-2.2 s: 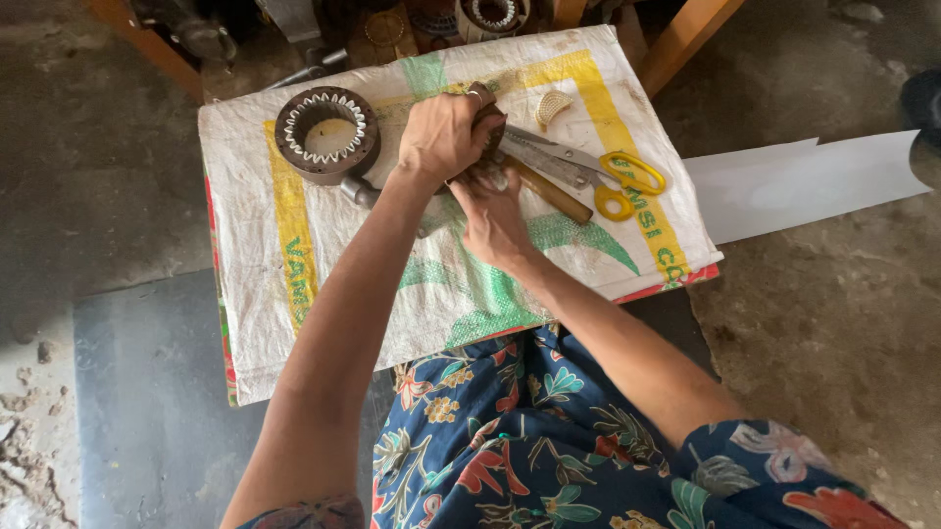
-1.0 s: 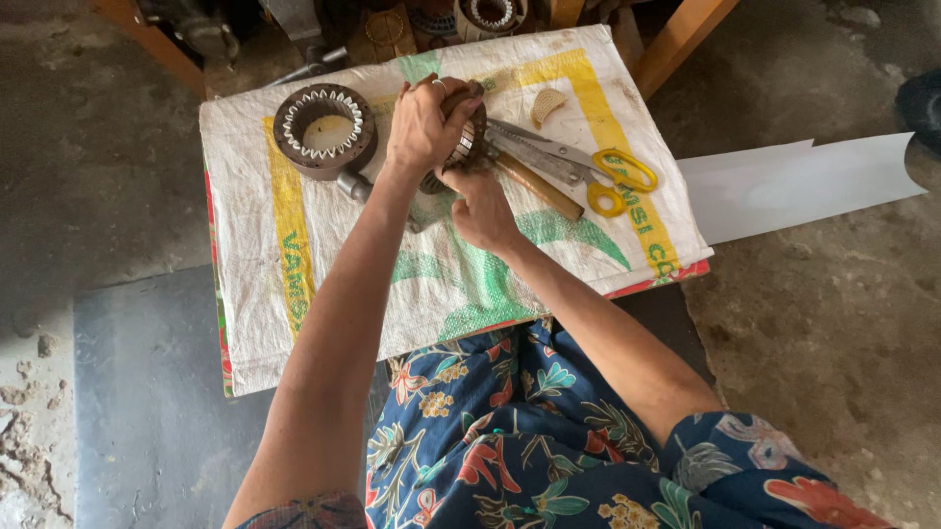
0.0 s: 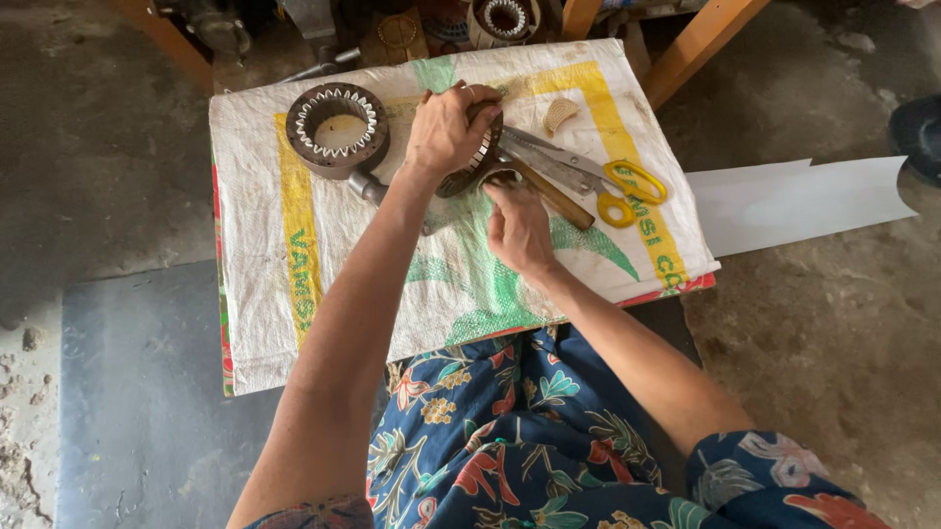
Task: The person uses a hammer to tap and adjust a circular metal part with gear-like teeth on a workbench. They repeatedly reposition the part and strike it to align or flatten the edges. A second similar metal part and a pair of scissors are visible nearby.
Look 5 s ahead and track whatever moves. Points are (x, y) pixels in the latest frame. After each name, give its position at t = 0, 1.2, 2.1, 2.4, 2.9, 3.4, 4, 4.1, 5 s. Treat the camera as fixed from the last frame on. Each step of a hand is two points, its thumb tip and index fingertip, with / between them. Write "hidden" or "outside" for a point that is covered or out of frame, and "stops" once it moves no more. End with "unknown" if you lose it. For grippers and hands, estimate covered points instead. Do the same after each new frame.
small dark piece of sandpaper: (500, 176) (524, 148) (520, 160) (526, 157) (512, 156) hidden hidden hidden hidden
left hand: (493, 107)/(492, 99) (484, 162)/(487, 139) (480, 150)/(487, 137) (505, 139)/(491, 115) (509, 107)/(482, 122) (512, 107)/(479, 123) (506, 109)/(483, 91) (506, 124)/(494, 102) (513, 129)/(482, 131)
right hand: (497, 207)/(489, 193) (520, 165)/(522, 165) (515, 165)/(515, 168) (515, 165)/(524, 179) (510, 177)/(518, 169) (466, 200)/(465, 184) (476, 201)/(458, 180) (475, 204)/(462, 183) (476, 196)/(456, 178)

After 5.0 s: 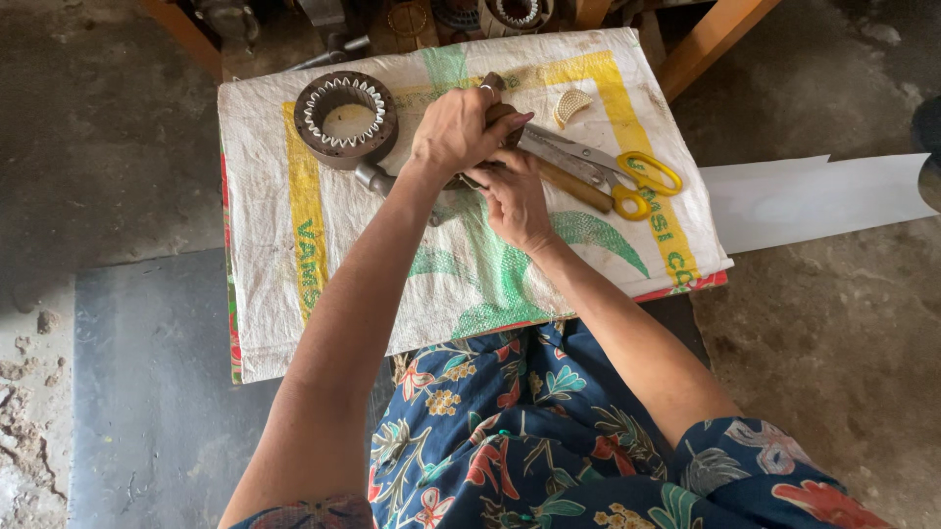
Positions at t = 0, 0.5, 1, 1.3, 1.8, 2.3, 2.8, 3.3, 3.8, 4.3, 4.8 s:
right hand: (485, 187)/(465, 169) (476, 191)/(462, 158) (467, 193)/(449, 178) (481, 199)/(457, 159) (483, 199)/(469, 158) (481, 196)/(465, 157) (485, 185)/(458, 149) (476, 188)/(455, 161) (474, 194)/(453, 168) (482, 188)/(456, 162) (482, 183)/(460, 159)

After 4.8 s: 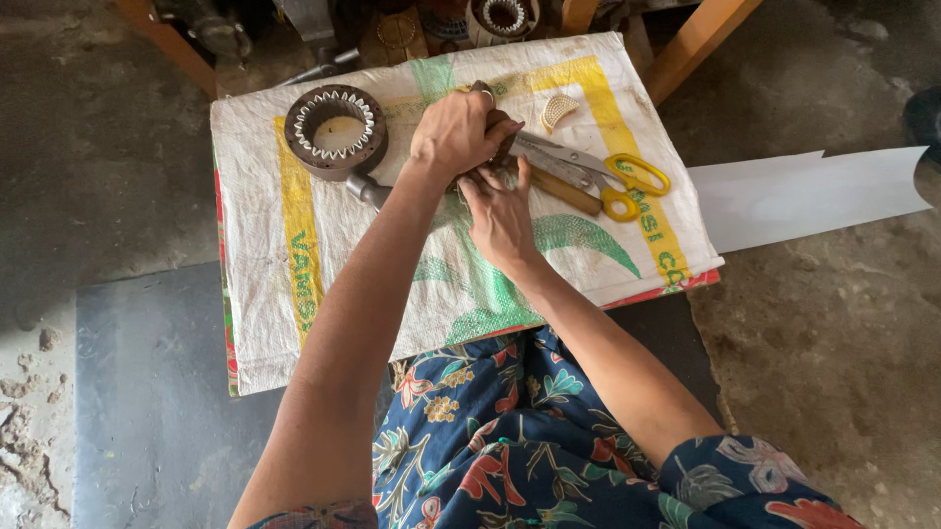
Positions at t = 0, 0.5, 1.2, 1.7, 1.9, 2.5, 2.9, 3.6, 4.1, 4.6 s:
left hand: (518, 126)/(483, 122) (516, 120)/(481, 124) (517, 124)/(480, 125) (519, 125)/(481, 123) (518, 126)/(479, 126) (519, 120)/(482, 120) (504, 127)/(463, 111) (524, 110)/(483, 116) (518, 109)/(483, 120) (521, 105)/(481, 108)

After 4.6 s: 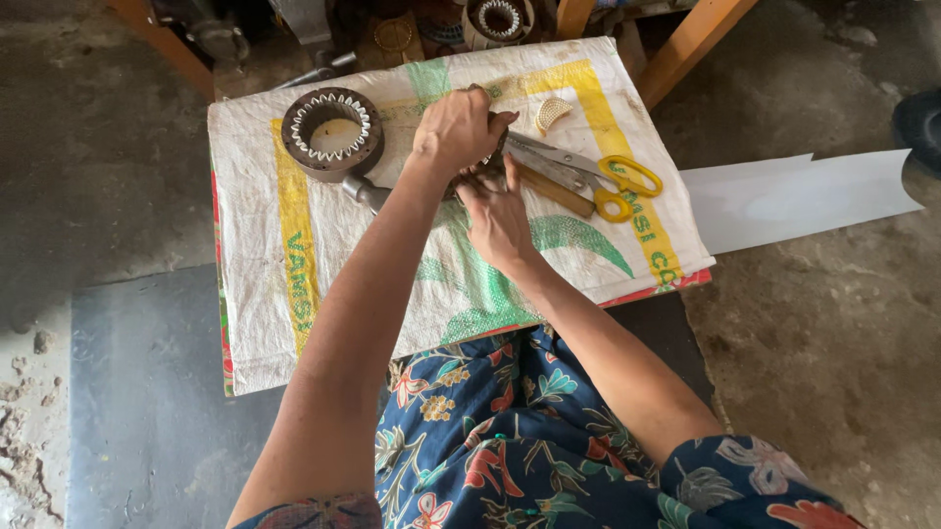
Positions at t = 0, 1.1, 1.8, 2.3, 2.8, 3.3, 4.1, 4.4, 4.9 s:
dark slotted metal ring without white lining: (472, 151) (464, 161) (467, 155) (470, 153) (466, 150) (438, 172) (454, 170) (448, 173) (445, 174)
left hand: (513, 109)/(474, 112) (475, 130)/(449, 137) (509, 105)/(473, 115) (512, 102)/(475, 114) (511, 100)/(474, 110) (452, 115)/(428, 144) (486, 217)/(417, 123) (481, 218)/(420, 127) (479, 221)/(420, 124)
right hand: (478, 199)/(457, 179) (471, 191)/(458, 181) (474, 203)/(456, 183) (475, 198)/(458, 183) (475, 206)/(458, 187) (529, 198)/(511, 176) (532, 194)/(513, 159) (486, 164)/(469, 151) (488, 164)/(462, 143)

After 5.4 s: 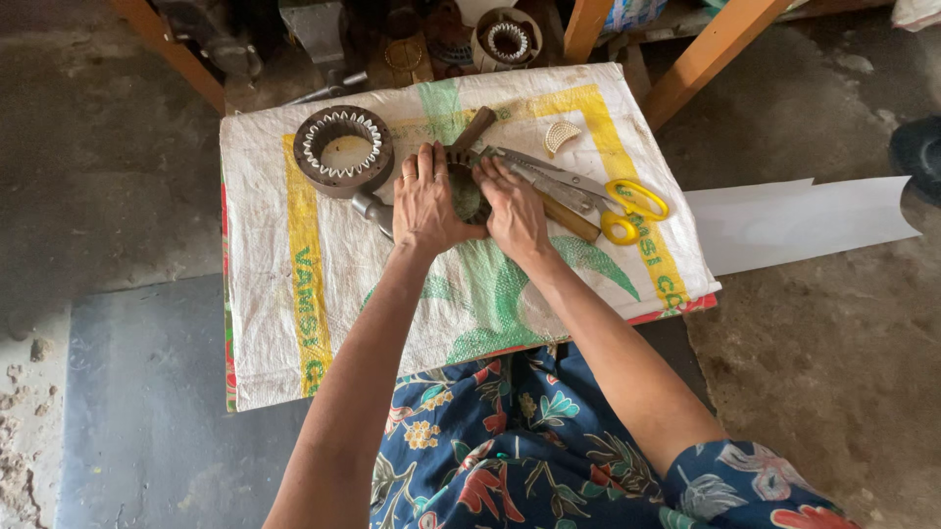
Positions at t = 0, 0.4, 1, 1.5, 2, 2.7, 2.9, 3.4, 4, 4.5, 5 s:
right hand: (505, 181)/(477, 161) (503, 181)/(475, 158) (500, 174)/(465, 152) (492, 178)/(460, 156) (493, 175)/(463, 160) (541, 188)/(520, 164) (516, 207)/(489, 200) (484, 205)/(491, 181) (485, 192)/(493, 180) (509, 189)/(495, 181) (520, 207)/(501, 196)

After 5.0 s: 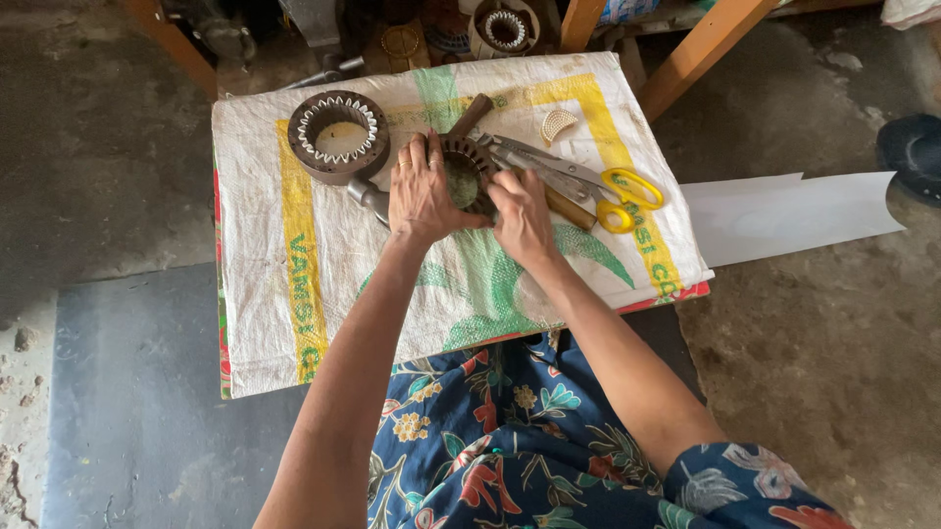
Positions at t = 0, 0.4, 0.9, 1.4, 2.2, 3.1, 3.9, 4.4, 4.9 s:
left hand: (483, 230)/(425, 128) (484, 229)/(425, 126) (483, 227)/(423, 127) (482, 228)/(424, 128) (481, 245)/(428, 127) (454, 170)/(471, 119) (463, 165)/(409, 126) (484, 233)/(433, 115) (485, 230)/(433, 114)
right hand: (513, 196)/(494, 185) (511, 199)/(492, 187) (507, 217)/(491, 201) (508, 220)/(491, 201) (501, 224)/(492, 207) (525, 175)/(521, 157) (535, 175)/(531, 154) (510, 196)/(495, 181) (510, 197)/(497, 182)

